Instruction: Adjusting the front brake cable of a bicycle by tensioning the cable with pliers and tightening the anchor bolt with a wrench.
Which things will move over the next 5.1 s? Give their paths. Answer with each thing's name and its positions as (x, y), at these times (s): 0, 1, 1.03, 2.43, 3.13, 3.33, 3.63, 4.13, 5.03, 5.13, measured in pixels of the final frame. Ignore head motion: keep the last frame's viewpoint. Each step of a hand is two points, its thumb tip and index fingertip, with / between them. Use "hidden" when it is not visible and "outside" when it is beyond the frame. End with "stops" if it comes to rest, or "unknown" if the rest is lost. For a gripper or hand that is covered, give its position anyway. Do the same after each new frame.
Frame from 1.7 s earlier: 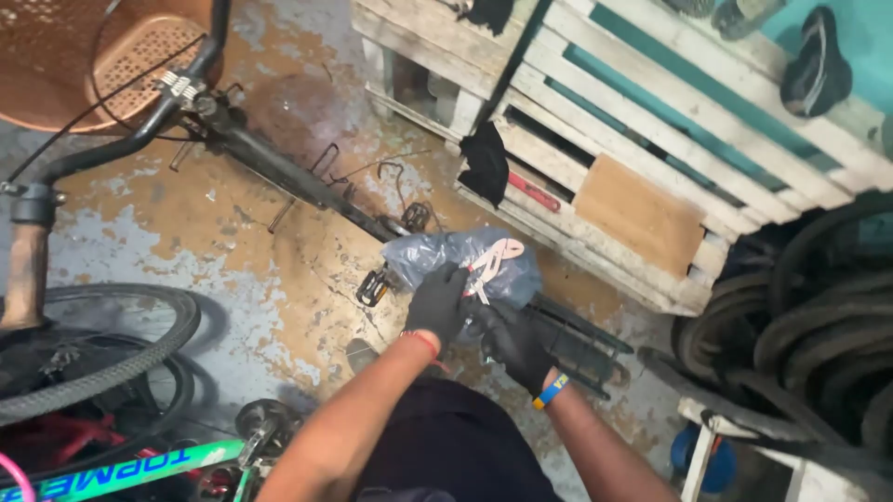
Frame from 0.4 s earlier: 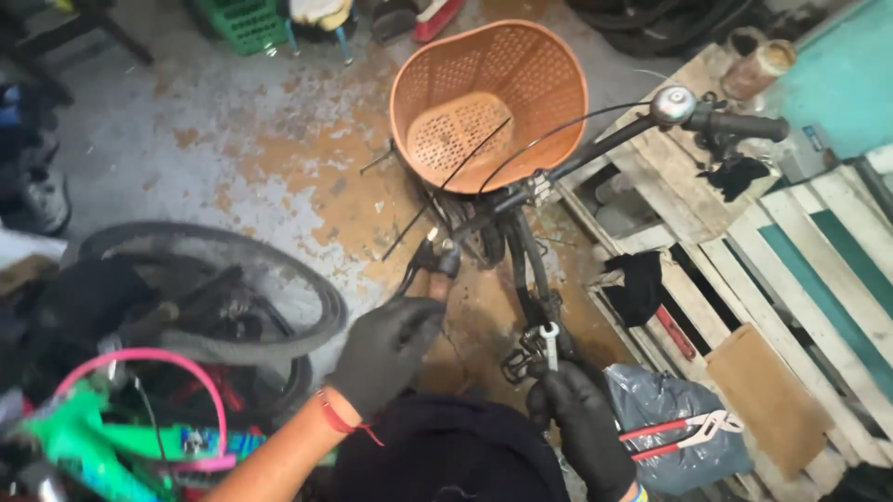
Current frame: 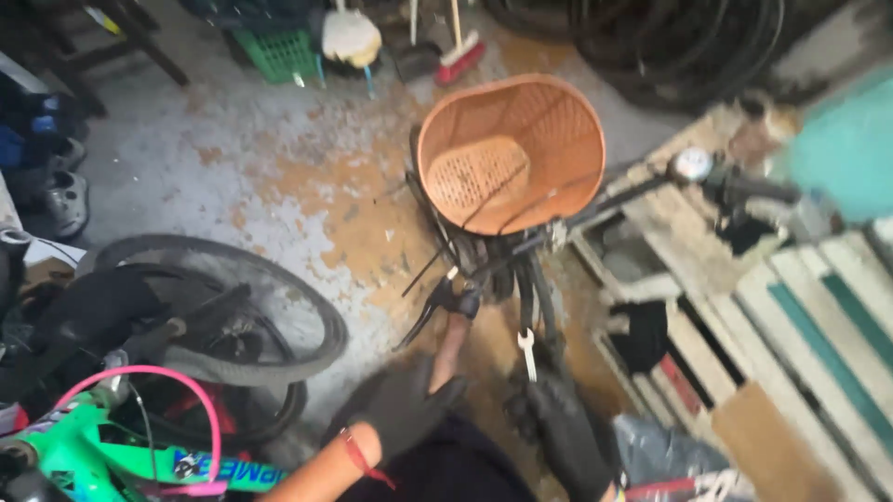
small silver wrench: (529, 357) (590, 315) (589, 316) (465, 249) (447, 214) (430, 163) (410, 133) (406, 146) (391, 104) hidden
black bicycle with orange basket: (527, 279) (562, 283) (560, 283) (579, 272) stops
left hand: (464, 373)/(457, 312) (554, 400)/(552, 404) (556, 398)/(551, 405) (427, 227)/(446, 248) (425, 180)/(456, 210) (420, 140)/(433, 173) (405, 117)/(405, 148) (389, 140)/(395, 158) (390, 152)/(390, 148) (391, 150)/(390, 144)
right hand: (533, 375)/(513, 379) (577, 331)/(555, 338) (577, 333)/(554, 340) (455, 277)/(456, 271) (462, 229)/(448, 226) (442, 179)/(429, 175) (418, 159)/(411, 149) (410, 149)/(413, 147) (395, 99)/(406, 97) (397, 103)/(408, 103)

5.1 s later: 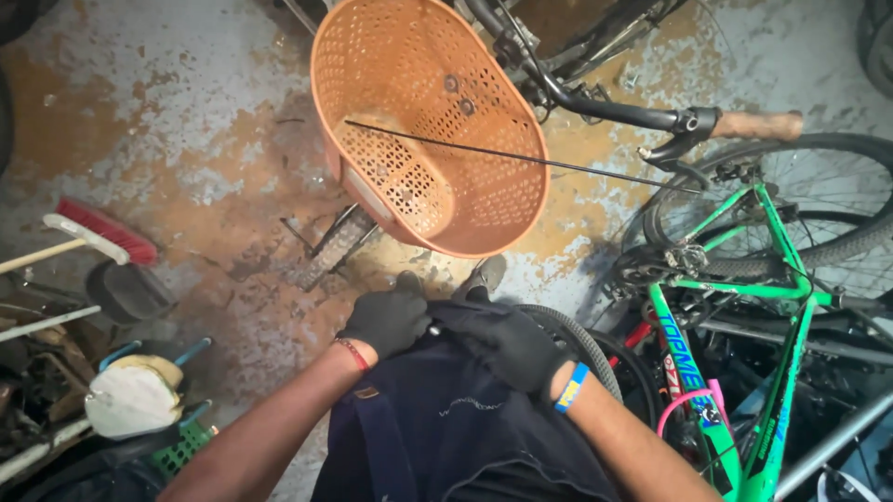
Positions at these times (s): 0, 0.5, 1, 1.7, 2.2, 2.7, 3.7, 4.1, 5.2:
black brake cable housing: (516, 158) (516, 158) (527, 165) (544, 192) (559, 190) (709, 178) (670, 230) (695, 235) (650, 240)
left hand: (432, 316)/(412, 318) (479, 334)/(476, 327) (575, 205)/(585, 179) (547, 210)/(543, 193) (567, 210)/(558, 211) (472, 163)/(481, 155) (669, 208)/(679, 174) (676, 250)/(699, 206) (642, 249)/(670, 219)
right hand: (448, 335)/(430, 319) (545, 311)/(526, 298) (613, 238)/(598, 226) (617, 220)/(599, 196) (609, 234)/(590, 208) outside (633, 220)/(616, 215) (632, 213)/(611, 213) (699, 245)/(673, 239)

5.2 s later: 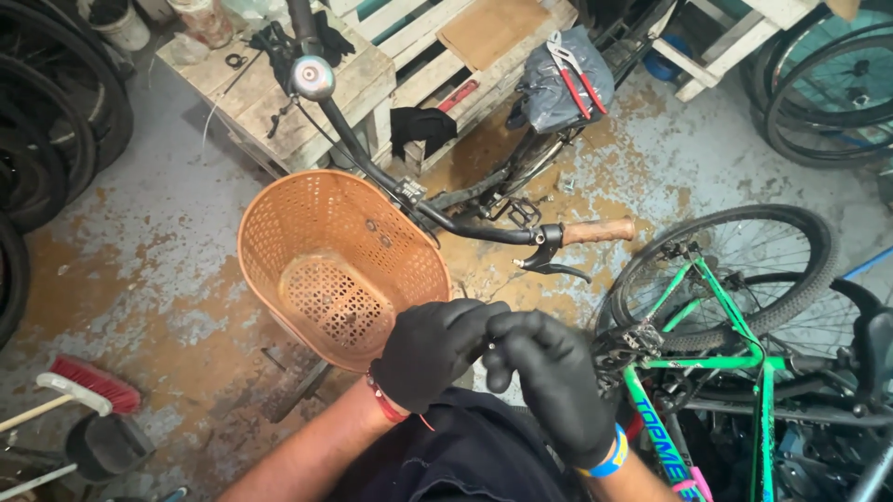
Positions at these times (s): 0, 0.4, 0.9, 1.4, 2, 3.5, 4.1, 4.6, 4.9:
black brake cable housing: (486, 335) (472, 309) (471, 299) (480, 298) (493, 295) (427, 348) (377, 326) (387, 342) (398, 349)
left hand: (489, 342)/(504, 315) (497, 351)/(503, 315) (495, 348)/(499, 312) (489, 349)/(495, 306) (509, 356)/(497, 337) (306, 341)/(304, 335) (409, 328)/(431, 336) (393, 338)/(420, 336) (404, 347)/(430, 345)
right hand: (509, 335)/(492, 332) (485, 356)/(484, 341) (476, 357)/(480, 344) (472, 355)/(475, 345) (469, 351)/(467, 338) (620, 338)/(629, 321) (513, 368)/(514, 352) (568, 333)/(574, 317) (589, 335)/(610, 323)

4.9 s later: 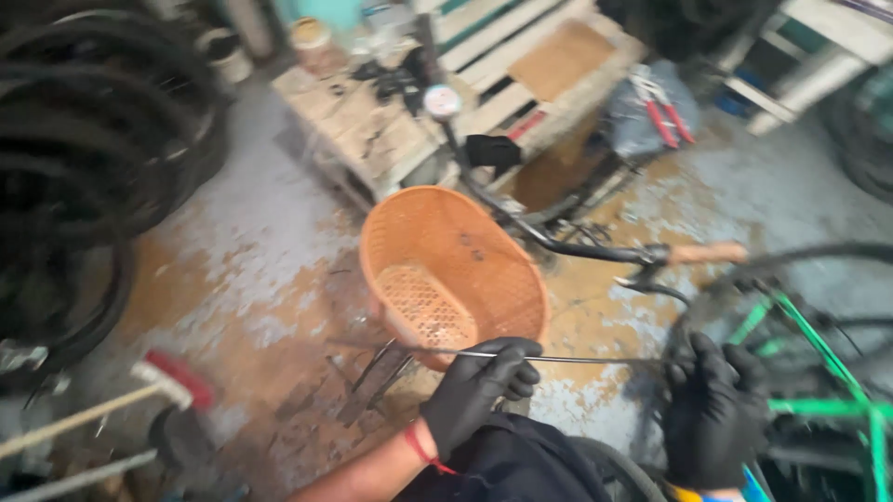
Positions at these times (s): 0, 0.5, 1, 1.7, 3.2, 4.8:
left hand: (518, 352)/(538, 354) (587, 376)/(602, 401) (782, 303)/(775, 280) outside outside outside
right hand: (697, 356)/(719, 345) outside (836, 299)/(841, 286) outside outside outside

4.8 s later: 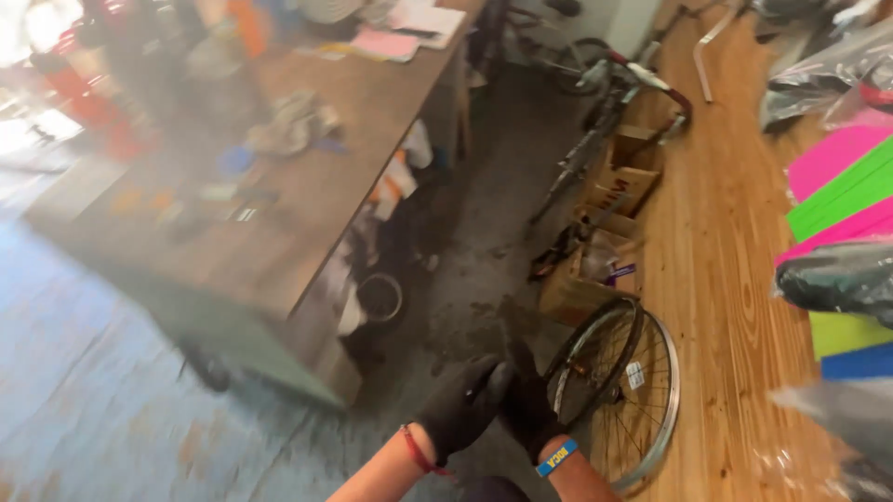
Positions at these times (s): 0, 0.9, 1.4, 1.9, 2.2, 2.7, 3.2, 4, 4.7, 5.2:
left hand: (508, 373)/(503, 393) (522, 101)/(522, 106) (537, 33)/(534, 45) outside outside outside outside outside outside outside

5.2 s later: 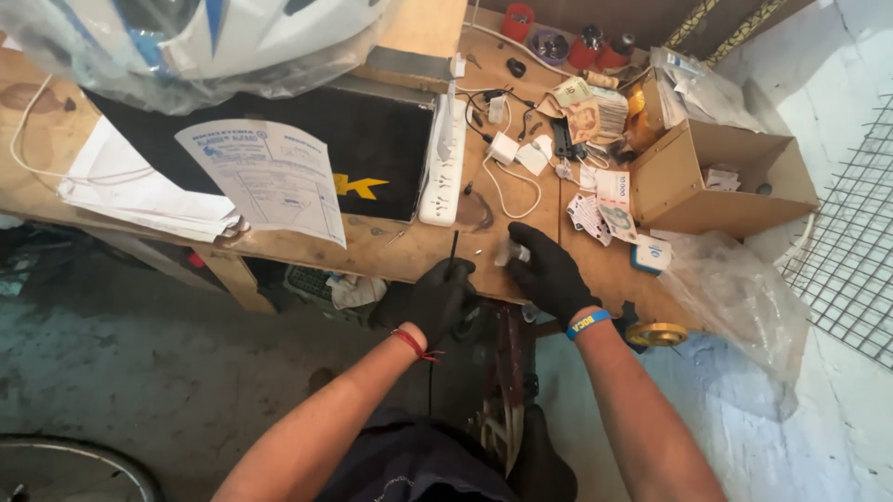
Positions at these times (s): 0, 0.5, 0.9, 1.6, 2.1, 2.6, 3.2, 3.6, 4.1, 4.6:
black brake cable housing: (437, 328) (434, 329) (434, 329) (433, 325) (435, 324) (430, 314) (416, 303) (413, 309) (335, 348) (65, 406)
small clear bag of metal cable caps: (512, 252) (514, 256) (505, 245) (506, 243) (534, 229) (533, 238) (533, 238) (533, 238) (533, 238) hidden
tiny silver cable ferrule: (479, 251) (479, 251) (479, 251) (479, 251) (479, 251) (479, 251) hidden hidden hidden (53, 341)
left hand: (465, 265)/(471, 267) (463, 264)/(472, 266) (466, 263)/(473, 262) (466, 263)/(469, 248) (481, 266)/(475, 246) (464, 247)/(468, 247) (452, 250)/(461, 240) (457, 254)/(461, 254) (351, 303)/(350, 297) (67, 348)/(78, 339)
right hand: (509, 264)/(513, 229) (502, 269)/(504, 237) (501, 262)/(496, 230) (502, 266)/(501, 232) (517, 244)/(532, 207) (486, 274)/(488, 263) (467, 261)/(479, 251) (478, 253)/(484, 252) (359, 312)/(351, 299) (81, 339)/(72, 331)

